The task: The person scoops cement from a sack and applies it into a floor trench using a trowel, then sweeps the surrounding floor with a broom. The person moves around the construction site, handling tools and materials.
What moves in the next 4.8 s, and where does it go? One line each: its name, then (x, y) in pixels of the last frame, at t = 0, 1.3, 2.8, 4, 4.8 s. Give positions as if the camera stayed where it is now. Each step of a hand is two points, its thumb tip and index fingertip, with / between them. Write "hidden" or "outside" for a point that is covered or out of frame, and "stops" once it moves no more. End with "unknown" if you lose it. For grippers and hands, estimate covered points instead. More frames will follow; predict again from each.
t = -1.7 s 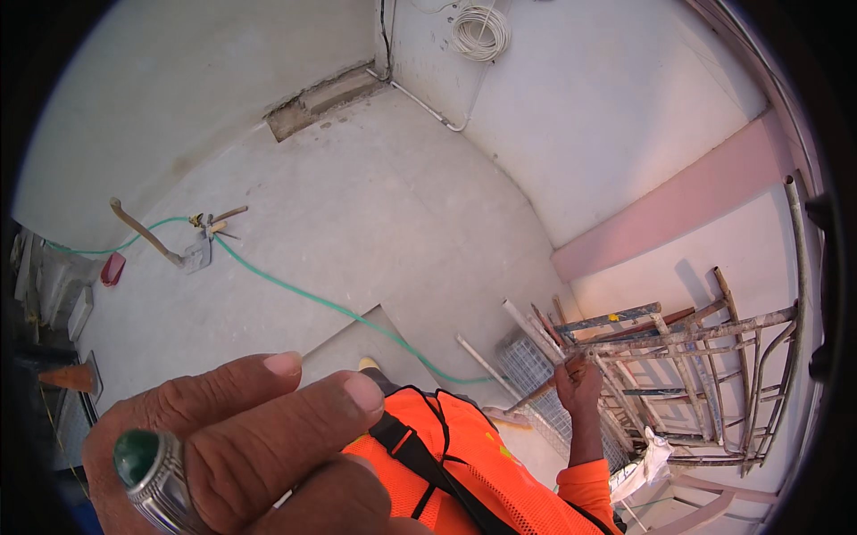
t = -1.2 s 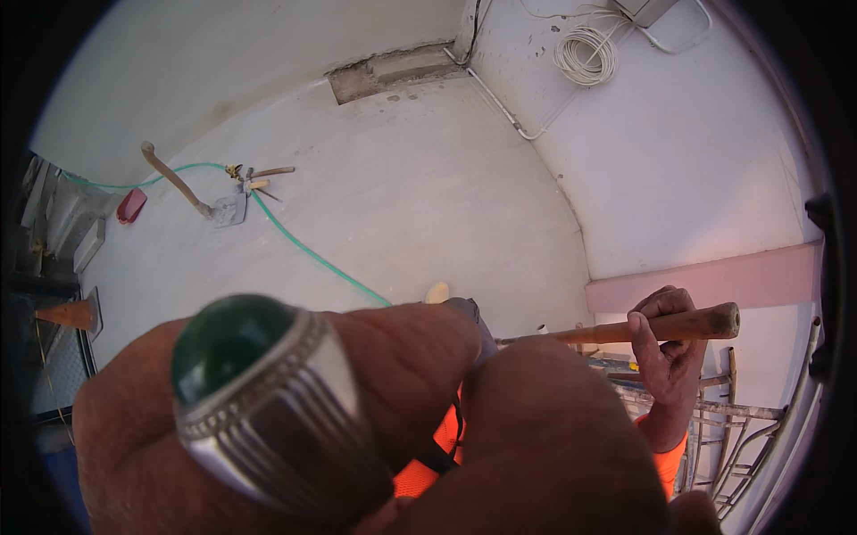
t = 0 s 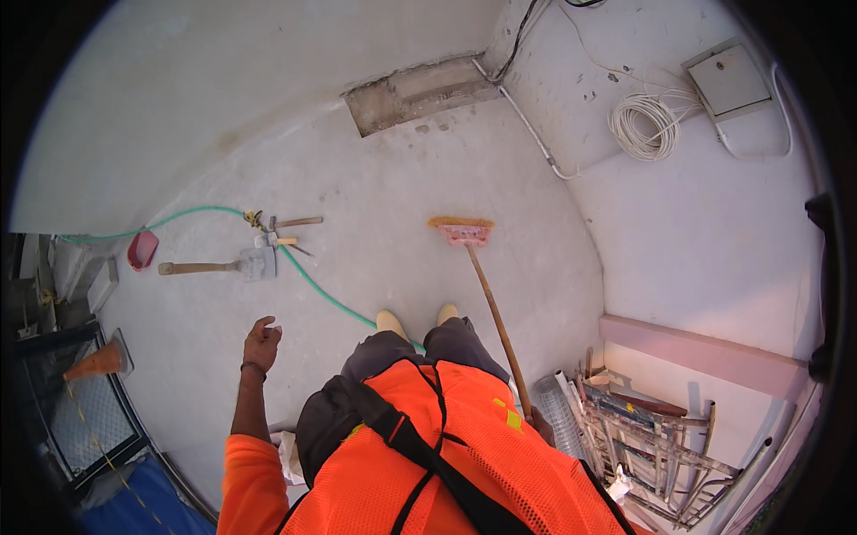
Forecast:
pink broom with yellow bristles and wooden handle: (487, 294) (418, 242) (263, 145) (305, 113) (388, 66)
left hand: (280, 332)/(274, 324) (236, 332)/(230, 325) (242, 241)/(239, 240) (258, 228)/(254, 232) (244, 201)/(231, 197)
right hand: (525, 412)/(525, 404) (472, 346)/(477, 335) (339, 158)/(332, 150) (393, 71)/(381, 73) (462, 73)/(455, 70)

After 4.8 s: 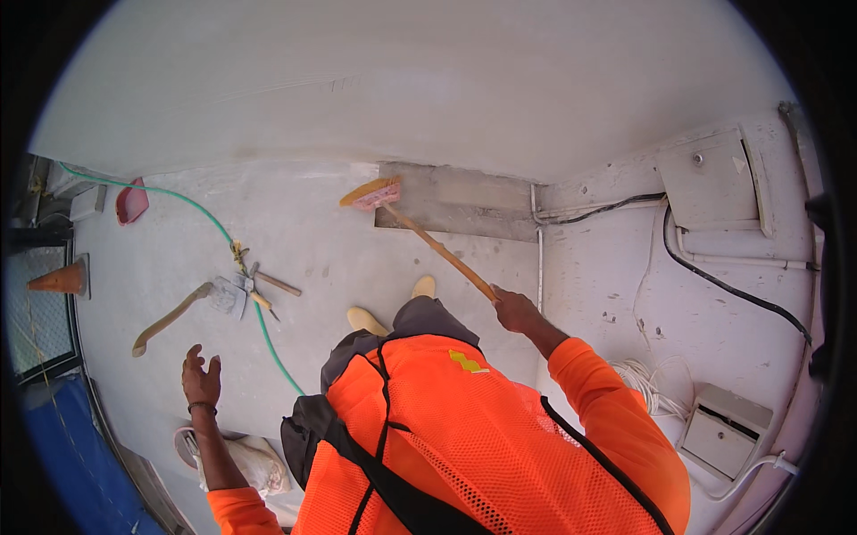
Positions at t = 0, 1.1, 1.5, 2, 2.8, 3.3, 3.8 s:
pink broom with yellow bristles and wooden handle: (423, 234) (557, 366) (575, 349) (597, 342) (570, 441) (583, 426) (581, 330)
left hand: (219, 359)/(207, 342) (580, 356)/(582, 350) (580, 334)/(578, 330) (615, 314)/(611, 306) (583, 430)/(584, 424) (610, 417)/(611, 409) (576, 324)/(578, 316)
right hand: (490, 302)/(488, 281) (526, 366)/(531, 367) (537, 330)/(543, 331) (546, 310)/(552, 313) (547, 415)/(549, 415) (551, 395)/(555, 395) (537, 311)/(539, 311)

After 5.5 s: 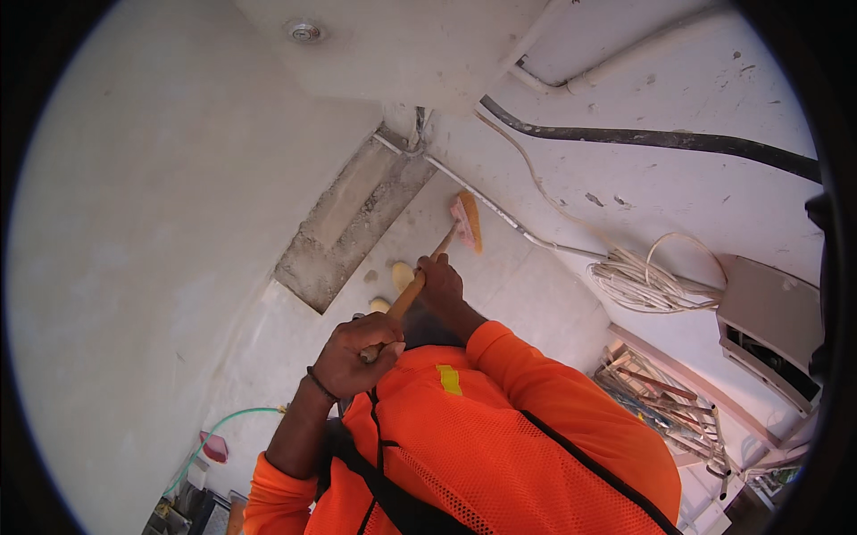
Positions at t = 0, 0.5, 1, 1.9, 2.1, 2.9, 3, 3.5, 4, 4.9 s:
pink broom with yellow bristles and wooden handle: (441, 249) (449, 250) (444, 307) (379, 396) (401, 397) (407, 294) (360, 290) (300, 416) (350, 416) (413, 444)
left hand: (396, 346)/(392, 346) (383, 368)/(379, 370) (354, 439)/(353, 438) (280, 470)/(287, 472) (317, 446)/(323, 445) (335, 392)/(337, 386) (321, 399)/(322, 393) (366, 497)/(356, 498) (416, 485)/(411, 488) (568, 431)/(574, 427)
right hand: (416, 274)/(421, 269) (408, 283)/(413, 276) (409, 333)/(414, 320) (358, 393)/(365, 382) (380, 388)/(388, 381) (399, 311)/(404, 302) (367, 314)/(368, 305) (342, 427)/(339, 419) (379, 382)/(376, 374) (411, 391)/(404, 403)

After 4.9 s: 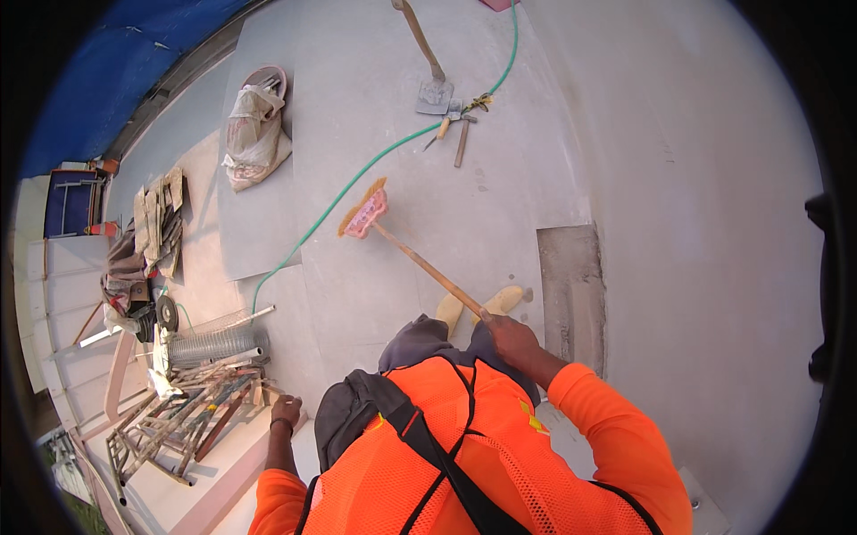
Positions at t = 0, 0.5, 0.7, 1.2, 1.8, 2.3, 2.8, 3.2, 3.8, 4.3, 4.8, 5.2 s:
pink broom with yellow bristles and wooden handle: (422, 262) (479, 247) (552, 285) (576, 366) (556, 396) (556, 417) (557, 415) (545, 410) (540, 412) (558, 365) (582, 256) (589, 333)
left hand: (300, 399)/(294, 401) (342, 408)/(345, 407) (330, 349)/(336, 350) (398, 176)/(399, 168) (429, 200)/(431, 191) (401, 223)/(402, 213) (400, 233)/(398, 223) (404, 230)/(405, 220) (377, 244)/(383, 239) (393, 261)/(393, 251) (346, 288)/(343, 277) (375, 307)/(374, 303)
right hand: (495, 332)/(485, 309) (539, 302)/(531, 284) (567, 363)/(571, 343) (548, 413)/(557, 407) (510, 439)/(521, 434) (510, 452)/(517, 450) (510, 450)/(520, 448) (505, 440)/(514, 436) (487, 444)/(495, 441) (510, 424)/(528, 416) (569, 319)/(575, 305) (566, 404)/(577, 391)

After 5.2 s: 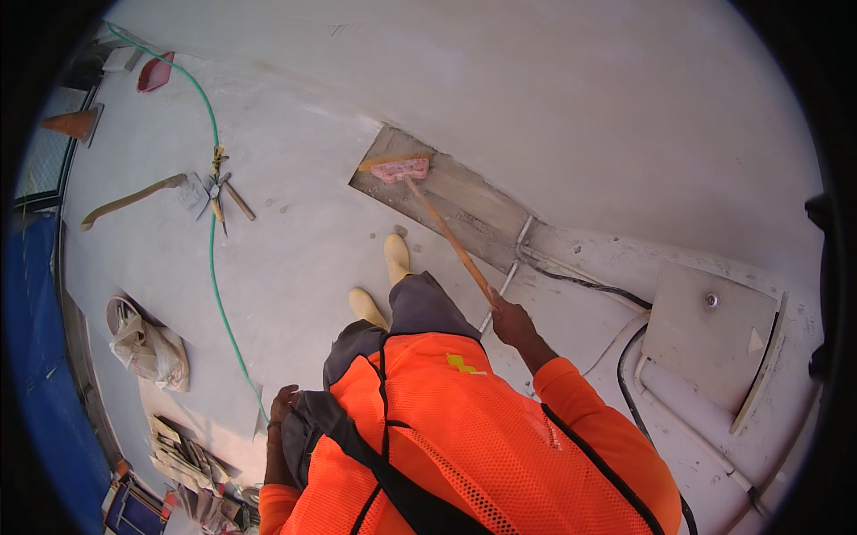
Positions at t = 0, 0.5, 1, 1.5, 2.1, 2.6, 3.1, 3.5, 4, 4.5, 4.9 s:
pink broom with yellow bristles and wooden handle: (445, 230) (451, 252) (487, 299) (382, 269) (407, 300) (516, 325) (444, 350) (488, 336) (474, 360) (433, 349) (411, 295)
left hand: (295, 391)/(295, 385) (282, 365)/(278, 359) (281, 386)/(277, 381) (244, 363)/(242, 354) (314, 411)/(310, 399) (330, 413)/(324, 407) (222, 341)/(219, 335) (253, 259)/(253, 241) (261, 345)/(260, 337) (279, 368)/(278, 358) (235, 362)/(233, 354)
right hand: (490, 304)/(489, 282) (495, 333)/(497, 308) (512, 382)/(517, 359) (449, 316)/(441, 295) (481, 357)/(472, 334) (540, 390)/(543, 368) (434, 454)/(445, 439) (456, 398)/(472, 386) (446, 423)/(457, 412) (440, 433)/(448, 415) (429, 379)/(442, 354)

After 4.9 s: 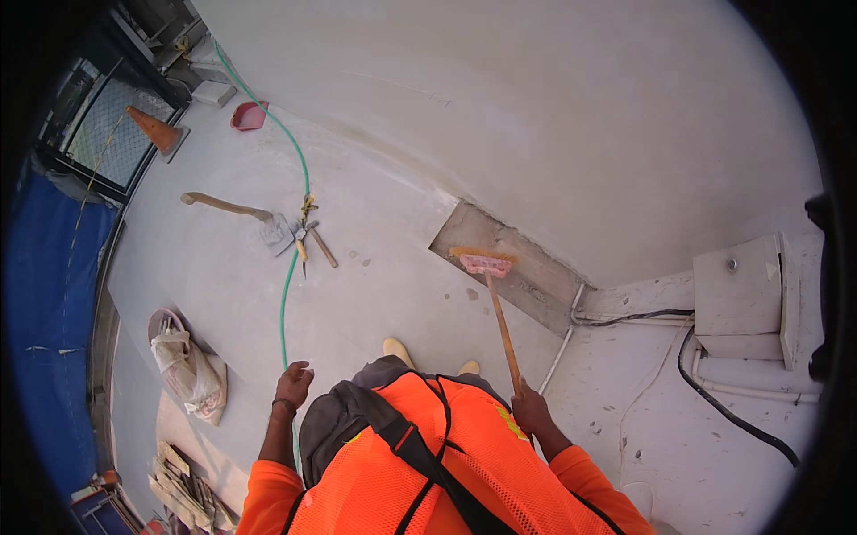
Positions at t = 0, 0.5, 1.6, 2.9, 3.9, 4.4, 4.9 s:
pink broom with yellow bristles and wooden handle: (501, 321) (425, 238) (233, 93) (240, 57) (285, 78) (296, 78) (403, 106)
left hand: (312, 374)/(308, 367) (304, 386)/(300, 386) (243, 54)/(233, 62) (220, 45)/(216, 48) (253, 69)/(251, 76) (269, 75)/(264, 77) (362, 82)/(358, 89)
right hand: (514, 398)/(525, 377) (472, 244)/(459, 255) (256, 127)/(257, 123) (243, 84)/(246, 83) (284, 114)/(286, 112) (287, 121)/(289, 116) (386, 150)/(398, 154)

